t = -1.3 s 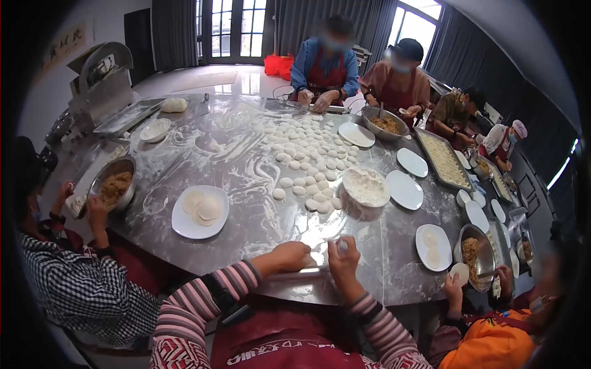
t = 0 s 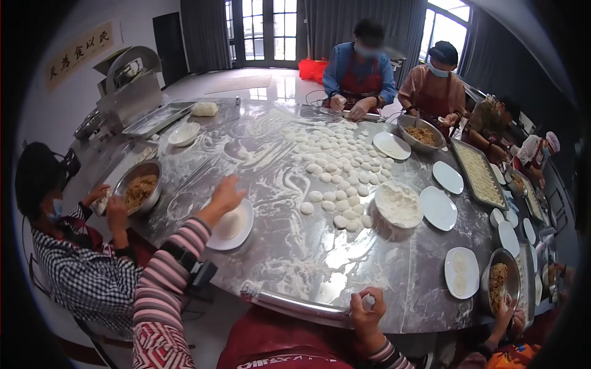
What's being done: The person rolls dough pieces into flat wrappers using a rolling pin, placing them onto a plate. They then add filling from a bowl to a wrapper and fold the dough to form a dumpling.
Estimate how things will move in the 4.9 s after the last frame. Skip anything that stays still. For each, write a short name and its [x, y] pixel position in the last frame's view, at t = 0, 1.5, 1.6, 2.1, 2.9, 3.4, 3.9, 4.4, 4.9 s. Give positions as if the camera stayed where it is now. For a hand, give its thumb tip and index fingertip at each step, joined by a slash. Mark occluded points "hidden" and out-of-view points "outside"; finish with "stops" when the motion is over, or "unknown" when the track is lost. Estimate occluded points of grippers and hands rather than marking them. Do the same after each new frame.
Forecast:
steel rolling pin with handle: [303, 309] [306, 294] [307, 294] [312, 308] [309, 298] [312, 290] [311, 294] [311, 306] [308, 312]
white dough piece: hidden [359, 204] [360, 206] [350, 265] [324, 286] [326, 281] [330, 284] stops
bunch of small dough balls: [344, 208] [326, 220] [326, 213] stops
left hand: [244, 191]/[237, 178] [343, 208]/[346, 196] [354, 220]/[363, 209] [350, 269]/[349, 264] [322, 282]/[318, 280] [327, 279]/[325, 277] [328, 280]/[326, 277] [327, 280]/[325, 277] [330, 276]/[328, 272]
right hand: [352, 296]/[364, 293] [350, 289]/[362, 281] [353, 288]/[364, 281] [354, 295]/[365, 291] [355, 268]/[364, 266] [353, 257]/[361, 256] [354, 262]/[363, 261] [357, 279]/[366, 279] [355, 298]/[364, 297]

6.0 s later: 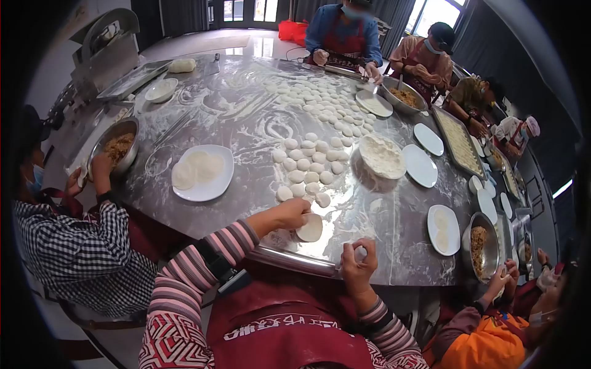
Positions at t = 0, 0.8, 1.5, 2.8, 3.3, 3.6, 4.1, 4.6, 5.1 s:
steel rolling pin with handle: [295, 260] [299, 238] [292, 261] [299, 245] [296, 252] [300, 235] [297, 252] [297, 257] [298, 258]
white dough piece: [309, 228] [312, 222] [211, 159] stops
white dough piece: [284, 194] [284, 194] [286, 197] [312, 232] [309, 233] [315, 226] [307, 235] stops
left hand: [306, 218]/[307, 218] [308, 224]/[306, 222] [281, 195]/[273, 188] [310, 223]/[306, 221] [305, 224]/[304, 220] [312, 223]/[306, 221] [306, 226]/[301, 222] stops
right hand: [346, 247]/[355, 244] [342, 199]/[350, 198] [348, 246]/[356, 245] [345, 218]/[354, 216] [345, 224]/[355, 223] [342, 203]/[350, 201] [347, 228]/[355, 227] stops

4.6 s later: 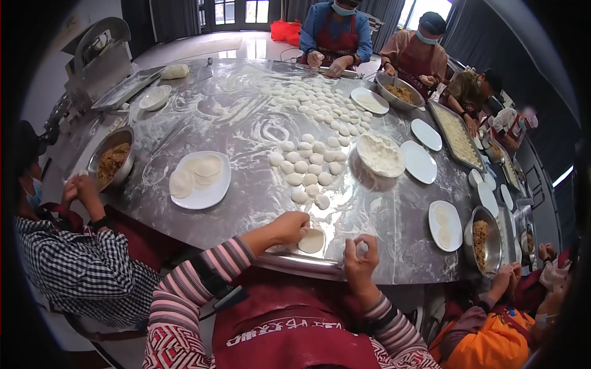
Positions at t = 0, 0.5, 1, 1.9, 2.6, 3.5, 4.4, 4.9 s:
steel rolling pin with handle: [300, 264] [301, 265] [300, 263] [301, 266] [304, 240] [304, 248] [300, 255] [304, 244]
white dough piece: [311, 241] [311, 243] [304, 240] [207, 186] stops
white dough piece: [322, 202] [322, 202] [322, 202] [319, 210] [313, 226] [315, 235] [310, 239] [317, 231]
left hand: [307, 231]/[304, 229] [308, 232]/[305, 230] [307, 236]/[300, 230] [320, 221]/[316, 212] [312, 227]/[310, 227] [311, 231]/[309, 229] [309, 229]/[307, 227] [316, 227]/[311, 225]
right hand: [348, 238]/[357, 238] [349, 236]/[358, 234] [350, 240]/[357, 239] [351, 246]/[359, 245] [343, 201]/[350, 199] [346, 214]/[355, 213] [348, 229]/[357, 226] [344, 205]/[353, 204]

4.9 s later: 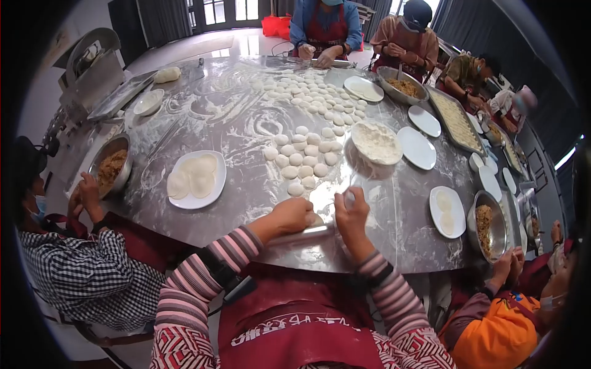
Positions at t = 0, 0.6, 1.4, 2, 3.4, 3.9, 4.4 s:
steel rolling pin with handle: [299, 235] [300, 244] [296, 256] [300, 244] [297, 230] stops
white dough piece: [314, 221] [313, 227] [203, 163] stops
white dough piece: [295, 189] [295, 189] [291, 181] [305, 226] [312, 218] [310, 214] [312, 219]
left hand: [312, 217]/[307, 216] [309, 226]/[305, 220] [297, 184]/[289, 182] [306, 222]/[298, 218] [307, 216]/[305, 211] stops
right hand: [338, 194]/[346, 192] [344, 209]/[351, 207] [345, 237]/[353, 234] [344, 210]/[352, 210] [333, 186]/[341, 184] [332, 183]/[341, 180] [337, 191]/[345, 188]

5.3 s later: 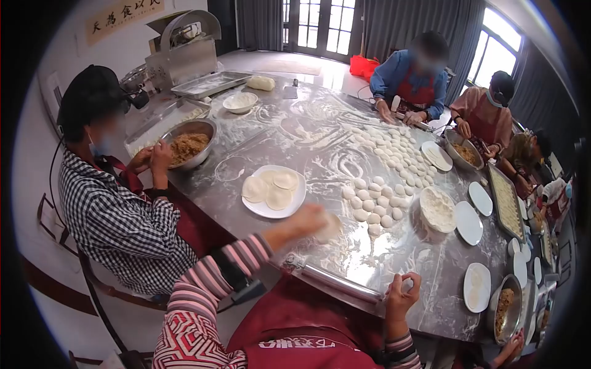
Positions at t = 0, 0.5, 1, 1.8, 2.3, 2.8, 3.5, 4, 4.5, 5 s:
steel rolling pin with handle: [338, 283] [340, 282] [361, 269] [350, 267] [335, 285] [354, 271] [352, 278] [352, 281] [352, 281] [356, 271]
empty white plate: [468, 222] [468, 222] [468, 222] [481, 214] [316, 205] [310, 207] stops
white plate of dough wrappers: [274, 191] [271, 187] [247, 167] stops
white dough piece: [327, 227] [277, 193] hidden hidden hidden hidden hidden hidden hidden hidden
white dough piece: [375, 230] [375, 230] [375, 230] [375, 230] [375, 230] [375, 230] [326, 248] [358, 260] [362, 270] [369, 265]
left hand: [324, 223]/[322, 212] [299, 209]/[304, 202] [343, 286]/[349, 264] [340, 280]/[349, 262] [333, 282]/[343, 271] [344, 269]/[346, 263] [331, 250]/[328, 244] [360, 258]/[358, 255] stops
right hand: [398, 277]/[403, 278] [397, 276]/[403, 276] [431, 245]/[427, 247] [487, 226]/[488, 225] [318, 237]/[320, 233] [403, 254]/[410, 250] [396, 284]/[397, 286] [397, 285]/[400, 288] [398, 262]/[402, 266] [398, 247]/[407, 248]

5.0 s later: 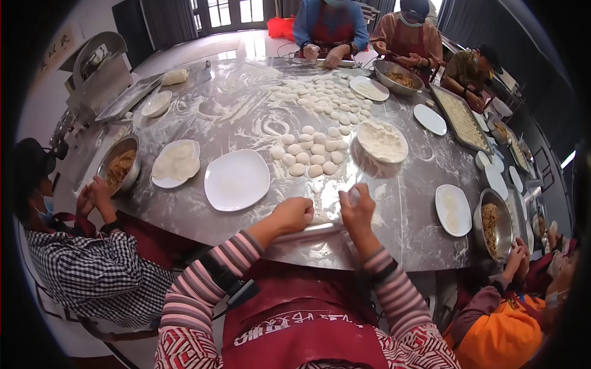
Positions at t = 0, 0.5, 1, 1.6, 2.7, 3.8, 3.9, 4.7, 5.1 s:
steel rolling pin with handle: [305, 232] [307, 225] [308, 232] [308, 248] [292, 241] [305, 249] [305, 245] [306, 231] [308, 230]
left hand: [311, 219]/[308, 215] [317, 212]/[313, 211] [318, 219]/[314, 218] [307, 225]/[307, 222] [276, 161]/[275, 158] [318, 228]/[309, 224] [315, 227]/[306, 223] [318, 220]/[313, 216] [315, 217]/[310, 215]
right hand: [341, 193]/[352, 191] [338, 182]/[346, 181] [343, 194]/[352, 194] [351, 223]/[359, 223] [349, 211]/[357, 211] [349, 222]/[358, 221] [348, 221]/[358, 221] [343, 191]/[351, 189] [344, 190]/[353, 191]

